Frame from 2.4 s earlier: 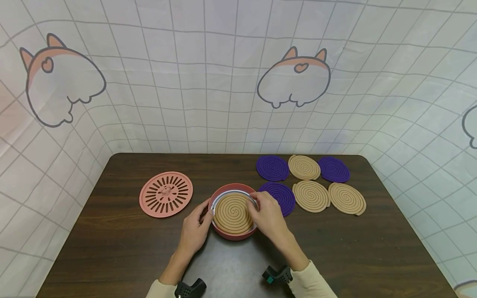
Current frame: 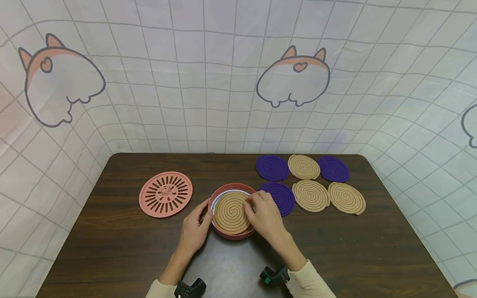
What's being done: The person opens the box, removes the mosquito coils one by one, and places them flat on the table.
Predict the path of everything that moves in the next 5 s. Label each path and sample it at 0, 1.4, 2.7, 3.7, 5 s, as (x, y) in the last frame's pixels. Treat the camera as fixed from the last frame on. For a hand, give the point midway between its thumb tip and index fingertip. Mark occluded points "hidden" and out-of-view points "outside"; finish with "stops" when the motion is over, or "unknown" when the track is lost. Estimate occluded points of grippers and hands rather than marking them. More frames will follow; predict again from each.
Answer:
tan spiral mosquito coil: (233, 213) (232, 211) (236, 208) (252, 198) (283, 203)
right hand: (245, 201) (240, 202) (244, 199) (263, 193) (295, 199)

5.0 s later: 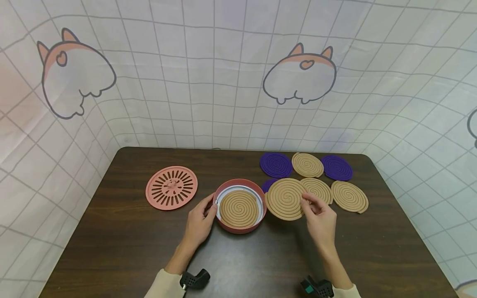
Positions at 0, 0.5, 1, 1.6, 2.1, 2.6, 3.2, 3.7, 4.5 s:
tan spiral mosquito coil: (287, 199) (294, 208) (294, 218) (289, 231) (287, 234) stops
right hand: (299, 196) (307, 204) (306, 213) (300, 225) (299, 228) (301, 230) (301, 230) (300, 229) (295, 216)

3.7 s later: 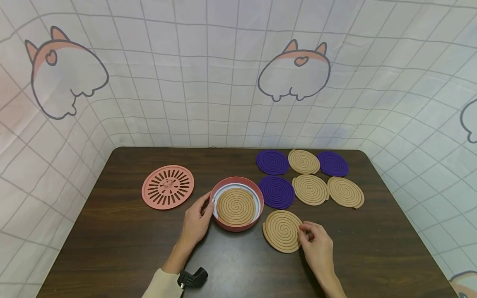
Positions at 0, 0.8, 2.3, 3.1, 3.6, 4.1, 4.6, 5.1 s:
right hand: (297, 226) (292, 213) (267, 192) (253, 188) (245, 187) (241, 189) stops

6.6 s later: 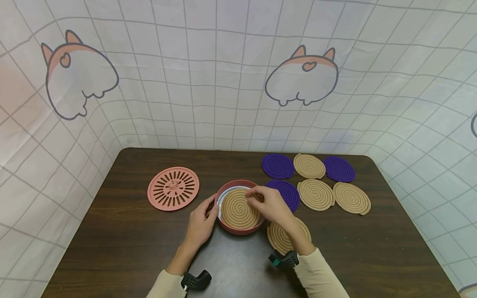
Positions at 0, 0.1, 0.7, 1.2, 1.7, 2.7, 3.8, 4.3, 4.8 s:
tan spiral mosquito coil: (241, 209) (241, 209) (240, 208) (241, 205) (244, 200) (256, 197) (277, 197) (284, 200) (291, 202)
right hand: (246, 196) (246, 197) (246, 198) (248, 195) (253, 192) (267, 190) (288, 191) (294, 194) (302, 197)

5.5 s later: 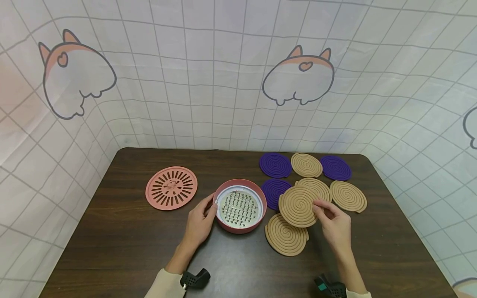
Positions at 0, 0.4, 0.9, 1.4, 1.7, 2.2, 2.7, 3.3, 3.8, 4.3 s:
tan spiral mosquito coil: (300, 206) (304, 211) (313, 215) (324, 219) (327, 224) (327, 228) stops
right hand: (310, 201) (314, 205) (323, 210) (334, 214) (337, 218) (336, 223) (337, 225) stops

